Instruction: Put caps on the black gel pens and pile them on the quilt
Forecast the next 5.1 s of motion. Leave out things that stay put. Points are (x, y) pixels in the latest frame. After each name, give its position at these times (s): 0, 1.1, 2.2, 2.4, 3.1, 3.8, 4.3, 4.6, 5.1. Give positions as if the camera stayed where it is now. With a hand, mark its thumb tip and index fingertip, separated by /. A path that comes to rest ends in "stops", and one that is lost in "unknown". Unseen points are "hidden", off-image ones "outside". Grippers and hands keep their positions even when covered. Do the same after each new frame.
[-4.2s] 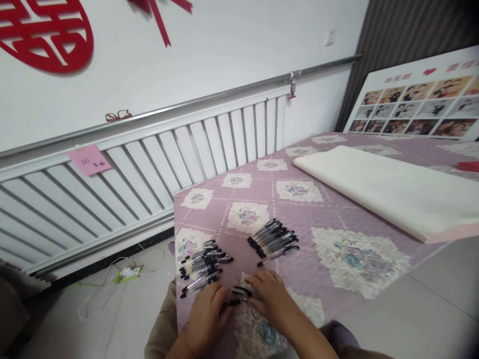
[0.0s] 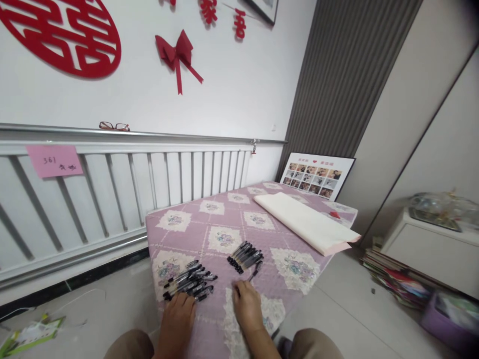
black gel pen: (251, 276) (250, 282) (225, 302) (215, 311) (213, 311) (203, 319) stops
left hand: (191, 303)/(195, 304) (241, 297)/(243, 290) (211, 314)/(216, 315) (203, 320)/(208, 321) (201, 318)/(206, 321) (211, 318)/(214, 317) stops
right hand: (238, 289)/(233, 286) (263, 275)/(255, 267) (247, 291)/(237, 285) (245, 292)/(236, 286) (229, 302)/(225, 299) (222, 310)/(219, 310) (221, 311)/(220, 313) (221, 314)/(220, 307) (221, 311)/(221, 312)

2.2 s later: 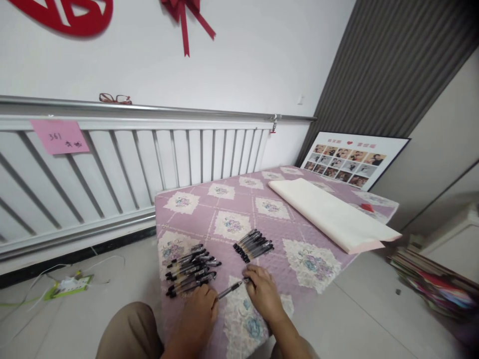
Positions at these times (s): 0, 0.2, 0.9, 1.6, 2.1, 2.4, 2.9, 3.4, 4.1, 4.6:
black gel pen: (228, 290) (217, 298) (215, 299) (204, 304) stops
left hand: (212, 301)/(218, 302) (204, 306)/(209, 307) (201, 304)/(207, 307) (213, 305)/(215, 304) stops
right hand: (253, 283)/(243, 275) (251, 284)/(241, 276) (233, 293)/(228, 288) (224, 300)/(221, 300) (223, 300)/(221, 303) (222, 304)/(222, 296) (223, 301)/(223, 302) (222, 299)/(223, 305) stops

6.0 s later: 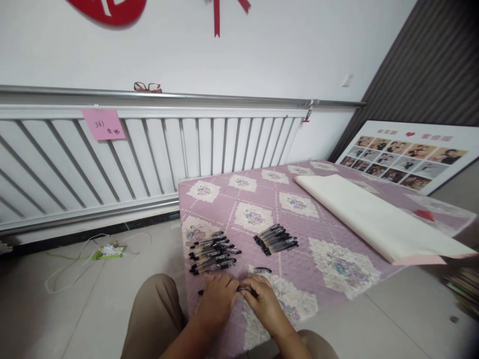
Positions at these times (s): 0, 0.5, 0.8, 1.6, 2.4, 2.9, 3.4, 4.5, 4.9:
black gel pen: (222, 290) (221, 289) (218, 287) (216, 287) (216, 289) (217, 290) (214, 287) (209, 286) (217, 285)
clear pen cap with black clip: (263, 269) (263, 269) (263, 269) (259, 274) (252, 282) (250, 283) (247, 278) (219, 274) (220, 276)
left hand: (239, 292)/(237, 288) (236, 289)/(238, 288) (233, 286)/(235, 289) (231, 285)/(232, 284) (232, 286)/(233, 288) (233, 288)/(234, 285) (210, 294)/(215, 282) (209, 292)/(213, 290) (208, 290)/(212, 289)
right hand: (243, 289)/(240, 289) (245, 288)/(241, 287) (247, 285)/(244, 285) (260, 276)/(255, 267) (250, 290)/(249, 273) (249, 285)/(246, 278) (251, 283)/(246, 277) (222, 278)/(216, 271) (237, 288)/(232, 279)

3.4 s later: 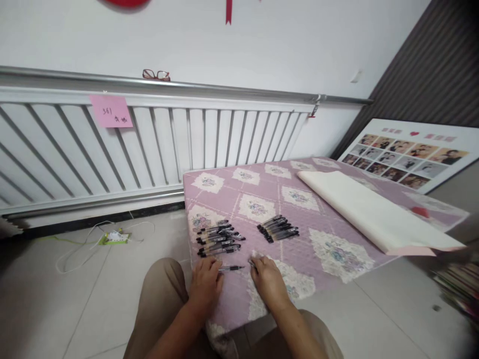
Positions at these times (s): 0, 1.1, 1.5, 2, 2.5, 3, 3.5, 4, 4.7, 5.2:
black gel pen: (221, 269) (217, 268) (224, 267) (223, 257) (223, 255) (226, 253) (230, 257) stops
clear pen cap with black clip: (251, 262) (226, 258) (227, 259) hidden hidden hidden hidden hidden hidden hidden
left hand: (217, 275)/(222, 265) (216, 273)/(220, 272) (216, 271)/(220, 271) (216, 261)/(218, 261) (215, 260)/(216, 259) (233, 257)/(233, 263) unknown
right hand: (255, 267)/(251, 261) (229, 261)/(223, 255) (242, 271)/(238, 262) (242, 256)/(240, 256) (244, 252)/(243, 256) (246, 249)/(244, 253) (246, 250)/(244, 253) (247, 250)/(244, 253) (293, 236)/(286, 226) (291, 234)/(287, 233)

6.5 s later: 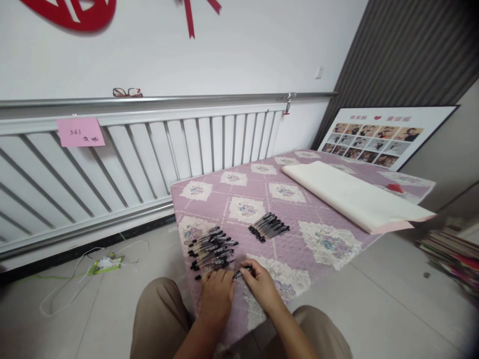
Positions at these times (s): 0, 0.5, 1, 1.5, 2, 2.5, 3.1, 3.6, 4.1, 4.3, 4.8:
clear pen cap with black clip: (245, 268) (241, 270) (252, 262) (248, 264) (246, 265) (246, 265) (246, 265) (246, 265) (246, 265) (246, 265) (247, 269)
right hand: (242, 268)/(240, 265) (242, 266)/(243, 273) (255, 257)/(254, 262) (249, 266)/(247, 259) (242, 269)/(247, 284) (242, 274)/(244, 283) (241, 273)/(244, 283) (241, 274)/(243, 280) (242, 278)/(241, 274) (241, 274)/(245, 283) (248, 271)/(246, 271)

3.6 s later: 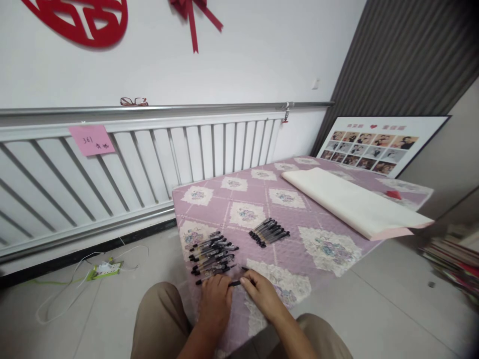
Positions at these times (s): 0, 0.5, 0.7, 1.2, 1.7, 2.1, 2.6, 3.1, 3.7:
clear pen cap with black clip: (246, 269) (246, 269) (246, 269) (247, 274) (247, 273) (247, 272) (244, 276) (239, 279) (228, 270)
left hand: (228, 287)/(233, 285) (228, 287)/(233, 285) (228, 287)/(233, 285) (226, 287)/(233, 281) (227, 288)/(233, 284) (227, 287)/(233, 286) (228, 287)/(234, 287) (227, 289)/(232, 285) (217, 284)/(220, 283)
right hand: (242, 278)/(244, 285) (243, 283)/(242, 279) (241, 278)/(246, 288) (248, 276)/(247, 276) (250, 275)/(245, 269) (250, 279)/(245, 264) (248, 280)/(241, 267) (248, 286)/(235, 276) (237, 273)/(225, 271)

